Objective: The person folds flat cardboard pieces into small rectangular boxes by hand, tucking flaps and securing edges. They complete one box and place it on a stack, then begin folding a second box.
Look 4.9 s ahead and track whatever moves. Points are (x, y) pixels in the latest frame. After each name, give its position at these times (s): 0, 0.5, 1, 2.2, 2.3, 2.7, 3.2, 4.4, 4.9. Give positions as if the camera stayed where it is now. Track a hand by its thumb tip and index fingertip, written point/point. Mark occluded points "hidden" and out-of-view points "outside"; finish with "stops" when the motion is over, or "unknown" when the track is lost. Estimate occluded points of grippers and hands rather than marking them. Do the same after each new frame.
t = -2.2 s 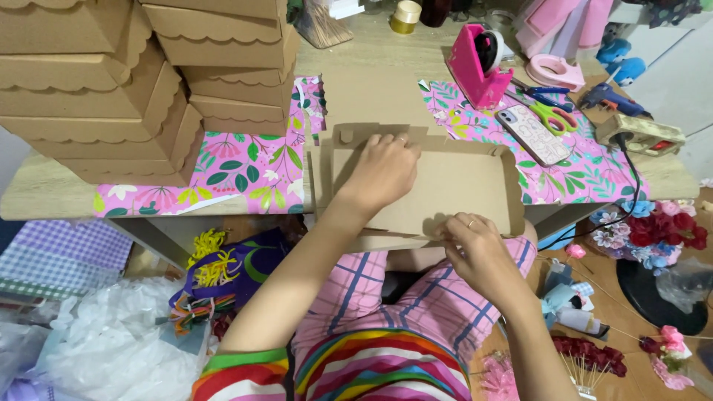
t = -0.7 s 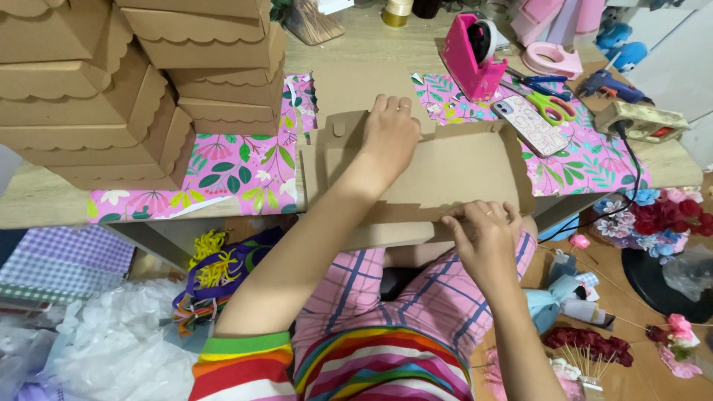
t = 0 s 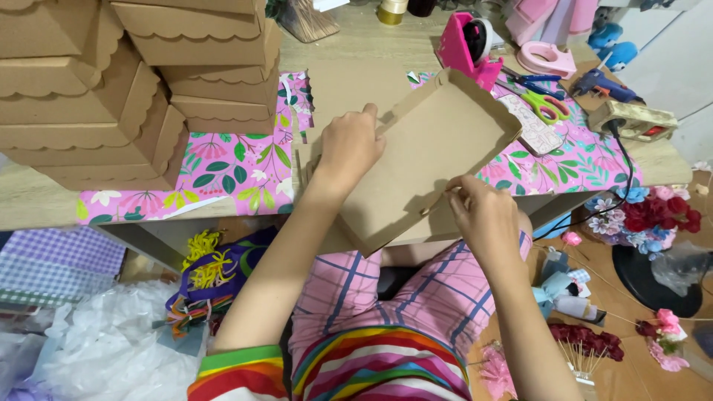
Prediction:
brown cardboard box with scalloped lid: (421, 162) (409, 160) (407, 160) (400, 163) (399, 163) (407, 169) (401, 180) (397, 164) (399, 168)
left hand: (372, 134)/(369, 118) (381, 125)/(372, 120) (383, 129)/(376, 105) (367, 114)/(361, 107) (372, 113)/(367, 114) (383, 119)/(376, 108) (379, 128)/(374, 103) (416, 215)/(410, 218) (412, 215)/(405, 223)
right hand: (453, 197)/(449, 191) (438, 226)/(424, 216) (438, 221)/(424, 210) (410, 203)/(439, 189) (424, 183)/(436, 171) (470, 180)/(466, 169) (471, 186)/(500, 164) (434, 223)/(428, 223) (422, 233)/(421, 235)

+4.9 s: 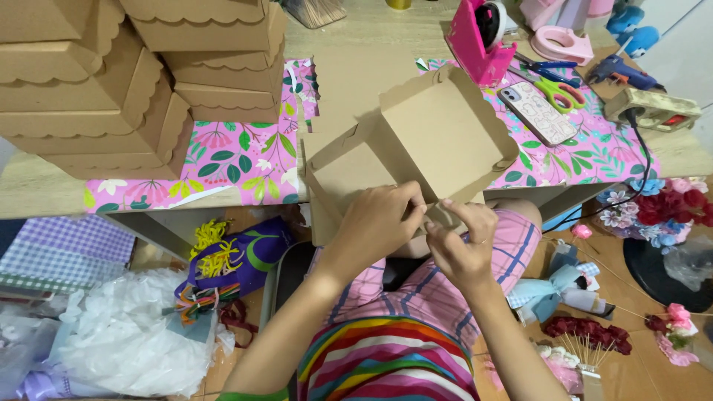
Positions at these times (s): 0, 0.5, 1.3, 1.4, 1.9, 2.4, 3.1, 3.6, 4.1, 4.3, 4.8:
brown cardboard box with scalloped lid: (407, 158) (409, 160) (406, 154) (406, 155) (401, 150) (401, 152) (397, 152) (391, 144) (400, 155) (403, 143) (397, 142)
left hand: (419, 207)/(412, 215) (417, 209)/(407, 219) (415, 207)/(407, 215) (415, 208)/(407, 217) (415, 209)/(410, 218) (411, 209)/(403, 220) (422, 216)/(409, 216) (415, 207)/(410, 209) (362, 153)/(358, 136) (371, 192)/(365, 189) (385, 189)/(388, 185)
right hand: (429, 225)/(428, 228) (426, 227)/(428, 230) (427, 222)/(430, 229) (427, 224)/(430, 231) (424, 219)/(427, 225) (427, 217)/(430, 221) (438, 207)/(430, 217) (429, 237)/(437, 212) (412, 244)/(445, 214) (448, 227)/(483, 206) (438, 215)/(447, 196)

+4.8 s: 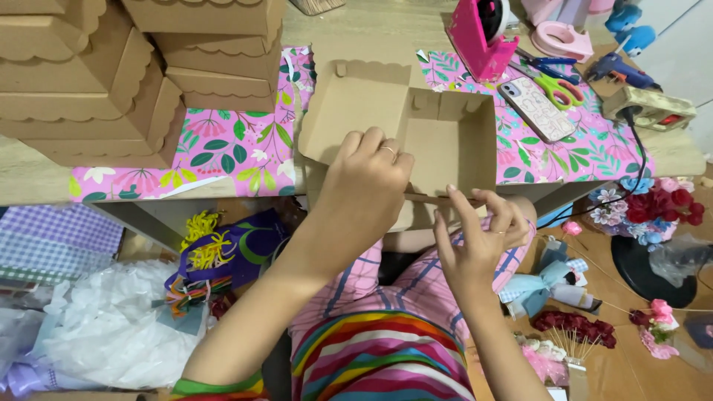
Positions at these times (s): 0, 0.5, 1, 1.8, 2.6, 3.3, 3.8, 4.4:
brown cardboard box with scalloped lid: (403, 131) (427, 132) (426, 134) (425, 137) (425, 140) (421, 136) (419, 136) (415, 137)
left hand: (392, 179)/(395, 176) (434, 180)/(437, 182) (435, 191)/(434, 188) (438, 192)/(436, 190) (438, 198)/(438, 196) (436, 194)/(434, 190) (439, 192)/(435, 191) (436, 192)/(429, 193)
right hand: (442, 208)/(452, 188) (433, 209)/(435, 211) (433, 212)/(435, 221) (435, 210)/(438, 218) (442, 210)/(440, 218) (440, 202)/(437, 207) stops

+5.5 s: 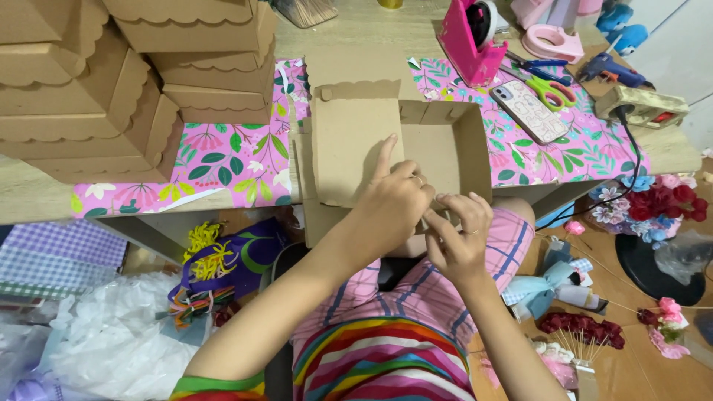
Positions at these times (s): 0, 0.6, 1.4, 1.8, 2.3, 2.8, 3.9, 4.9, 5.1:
brown cardboard box with scalloped lid: (403, 143) (416, 160) (419, 158) (420, 168) (418, 169) (422, 172) (415, 170) (233, 168) (238, 157)
left hand: (424, 199)/(420, 200) (368, 159)/(366, 162) (361, 172)/(354, 153) (363, 186)/(358, 132) (390, 217)/(381, 155) (396, 220)/(384, 160) (390, 193)/(367, 141) (193, 190)/(176, 171) (203, 185)/(174, 173)
right hand: (434, 221)/(425, 214) (470, 116)/(466, 115) (467, 141)/(469, 121) (470, 143)/(468, 134) (464, 151)/(465, 137) (482, 174)/(489, 153) (476, 172)/(449, 171) (276, 197)/(272, 149) (279, 189)/(279, 147)

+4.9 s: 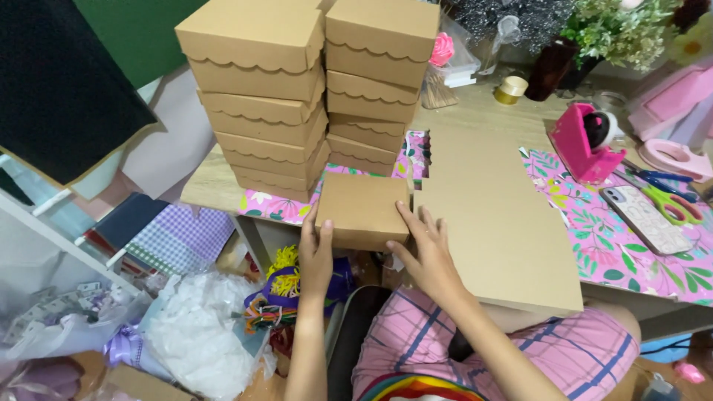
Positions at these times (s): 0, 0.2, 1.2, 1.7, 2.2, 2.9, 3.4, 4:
brown cardboard box with scalloped lid: (363, 209) (368, 202) (364, 184) stops
flat die-cut cardboard sheet: (492, 217) (492, 217) (492, 217) (492, 217) (492, 217) (502, 224) (523, 222) (512, 221)
left hand: (328, 219)/(317, 201) (335, 217)/(313, 201) (333, 249)/(323, 221) (480, 325)/(493, 278) (487, 317)/(495, 274) (450, 291)/(481, 282) (489, 278)/(513, 276) (467, 280)/(467, 275)
right hand: (389, 243)/(398, 202) (391, 236)/(401, 201) (392, 228)/(414, 181) (530, 331)/(519, 282) (541, 325)/(531, 289) (577, 316)/(544, 289) (622, 306)/(586, 279) (581, 313)/(576, 301)

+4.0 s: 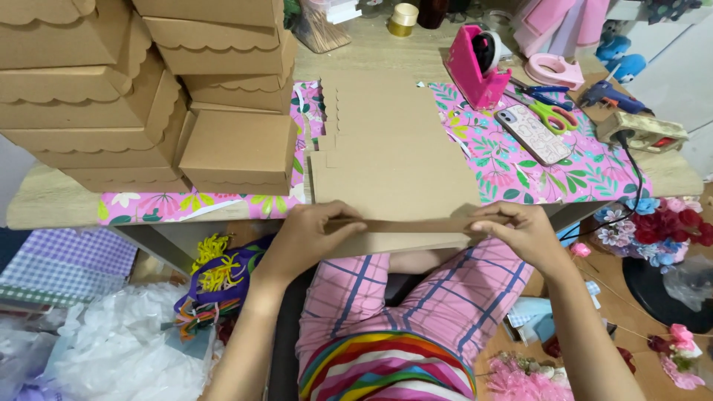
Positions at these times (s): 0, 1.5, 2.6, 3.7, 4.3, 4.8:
flat die-cut cardboard sheet: (399, 156) (397, 162) (388, 158) (406, 168) (397, 174) (411, 174)
left hand: (364, 226)/(364, 221) (318, 194)/(320, 163) (351, 197)/(346, 175) (374, 197)/(365, 181) (369, 194)/(339, 178) (370, 193)/(343, 178)
right hand: (475, 227)/(470, 218) (321, 190)/(328, 154) (420, 215)/(427, 188) (475, 122)/(480, 96) (429, 159)/(450, 127) (367, 173)/(384, 139)

